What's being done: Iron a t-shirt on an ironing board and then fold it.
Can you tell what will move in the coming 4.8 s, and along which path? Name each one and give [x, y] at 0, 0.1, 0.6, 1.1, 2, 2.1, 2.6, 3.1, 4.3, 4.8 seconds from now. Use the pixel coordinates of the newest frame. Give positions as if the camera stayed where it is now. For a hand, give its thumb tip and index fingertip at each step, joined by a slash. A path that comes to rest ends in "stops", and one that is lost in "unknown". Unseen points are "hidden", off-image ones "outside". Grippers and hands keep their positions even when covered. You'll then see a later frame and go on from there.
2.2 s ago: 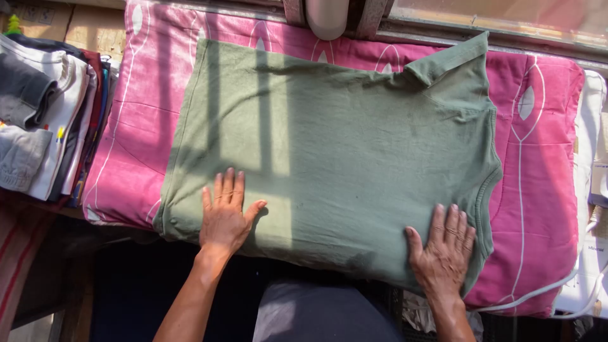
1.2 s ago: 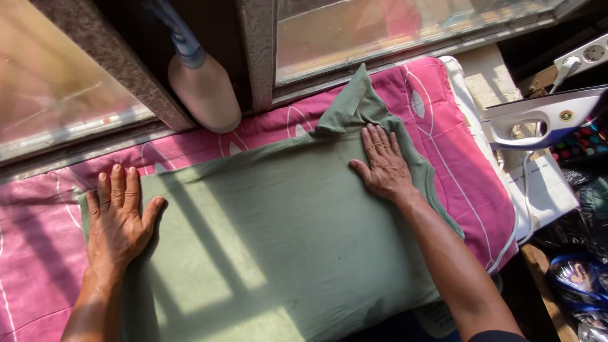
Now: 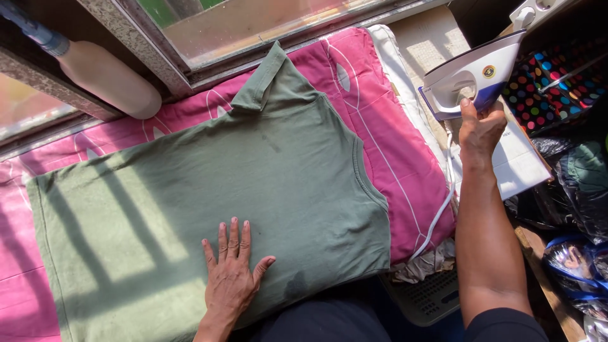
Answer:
white and blue clothes iron: [470, 81] [476, 74] [283, 243] [313, 237] [300, 169] [334, 147] [251, 150] [226, 151] [82, 190] [153, 162]
left hand: [273, 261]/[245, 223] [267, 259]/[240, 223] [205, 247]/[170, 210] [180, 220]/[144, 188] [81, 175]/[66, 165] [78, 181]/[64, 171] [71, 183]/[67, 180] [55, 180]/[49, 181] [56, 176]/[54, 177] [45, 183]/[46, 185]
right hand: [467, 101]/[470, 106] [477, 94]/[486, 91] [262, 236]/[286, 238] [303, 216]/[340, 225] [289, 166]/[315, 160] [318, 140]/[349, 134] [245, 155]/[268, 140] [220, 158]/[244, 142] [92, 195]/[99, 175] [147, 170]/[171, 149]

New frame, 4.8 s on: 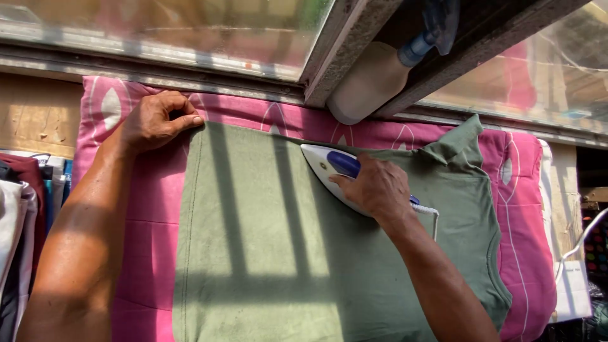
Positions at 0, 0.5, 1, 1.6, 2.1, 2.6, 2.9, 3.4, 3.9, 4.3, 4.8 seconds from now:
white and blue clothes iron: [353, 179] [359, 199] [239, 263] [241, 335] outside [391, 291] [415, 290] [343, 241] [479, 221] [458, 239] [296, 285]
left hand: [199, 125]/[195, 127] [205, 124]/[202, 122] [209, 126]/[205, 125] [211, 129]/[208, 128] [212, 115]/[200, 109] [281, 222]/[270, 181] [274, 206]/[259, 162] [244, 152]/[239, 123] [246, 146]/[239, 118] [253, 218]/[228, 188] outside
right hand: [334, 178]/[357, 167] [342, 194]/[367, 185] [224, 279]/[239, 265] outside outside [374, 283]/[398, 278] [397, 271]/[419, 281] [320, 244]/[340, 233] [467, 203]/[490, 217] [449, 229]/[467, 222] [268, 300]/[301, 274]

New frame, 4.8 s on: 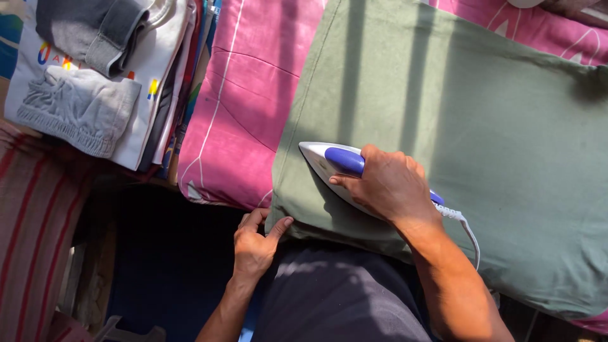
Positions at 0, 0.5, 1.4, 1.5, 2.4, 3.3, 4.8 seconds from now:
white and blue clothes iron: [361, 179] [343, 162] [553, 304] [572, 329] [578, 223] [429, 71] [560, 312]
left hand: [290, 222]/[276, 219] [266, 220]/[265, 199] [369, 210]/[380, 159] [371, 204]/[380, 152] [393, 115]/[378, 71] [339, 20]/outside [369, 150]/[382, 99]
right hand: [330, 179]/[370, 172] [314, 165]/[352, 153] [558, 277]/[578, 309] [583, 300]/[607, 339] [568, 204]/[597, 219] [402, 76]/[427, 70] [569, 285]/[588, 316]

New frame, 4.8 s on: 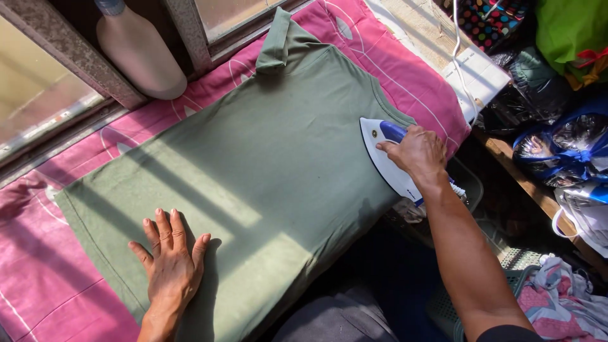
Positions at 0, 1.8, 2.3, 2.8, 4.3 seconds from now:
green t-shirt: [247, 188] [247, 188] [247, 188] [247, 188] [249, 175]
white and blue clothes iron: [397, 157] outside [420, 164] [496, 49] outside
left hand: [209, 243]/[172, 215] [86, 278]/[99, 257] [223, 285]/[198, 244] [179, 276]/[144, 263] [50, 187]/[52, 199]
right hand: [378, 144]/[406, 141] outside [391, 151]/[420, 153] [483, 51]/[510, 49] [281, 29]/[299, 14]

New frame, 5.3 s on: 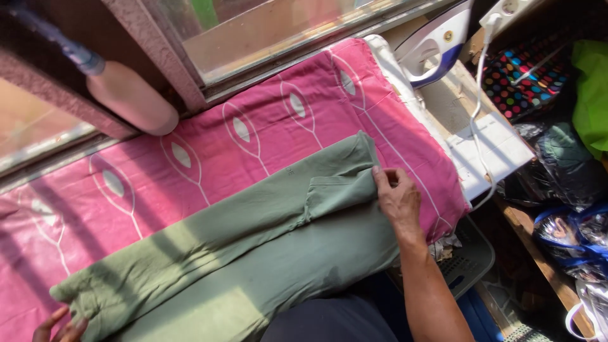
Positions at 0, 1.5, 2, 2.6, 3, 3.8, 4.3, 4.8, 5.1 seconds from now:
green t-shirt: [247, 252] [267, 249] [261, 244] [268, 248] [260, 252] [272, 240] [264, 255] [260, 247] [254, 246]
right hand: [381, 165]/[387, 172] [369, 163]/[373, 142] [382, 136]/[383, 120] [370, 131]/[368, 119] [366, 133]/[367, 119] [371, 136]/[386, 132] [380, 123]/[389, 131] [359, 160]/[376, 147] [374, 179]/[388, 178]

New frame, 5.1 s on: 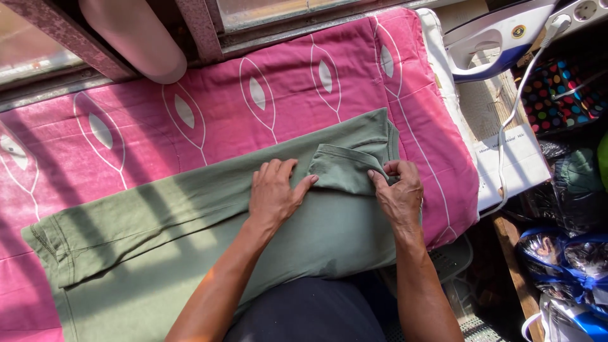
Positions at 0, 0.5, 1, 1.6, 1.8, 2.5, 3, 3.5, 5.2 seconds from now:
green t-shirt: [233, 233] [240, 243] [250, 225] stops
white and blue clothes iron: [496, 42] [496, 42] [496, 42] [496, 42] [496, 42] [496, 42] [513, 45] [429, 47] [11, 286]
left hand: [314, 181]/[295, 167] [273, 207]/[274, 188] [183, 253]/[150, 199] [77, 284]/[98, 235] [104, 281]/[98, 230] [159, 226]/[122, 187] [216, 220]/[191, 183] [237, 204]/[210, 162] outside
right hand: [370, 174]/[384, 175] [362, 174]/[365, 155] [334, 149]/[359, 118] [314, 197]/[307, 156] [305, 195]/[311, 154] [449, 106]/[483, 96] [490, 80]/[499, 75] [418, 59]/[449, 59] [78, 258]/[108, 230]

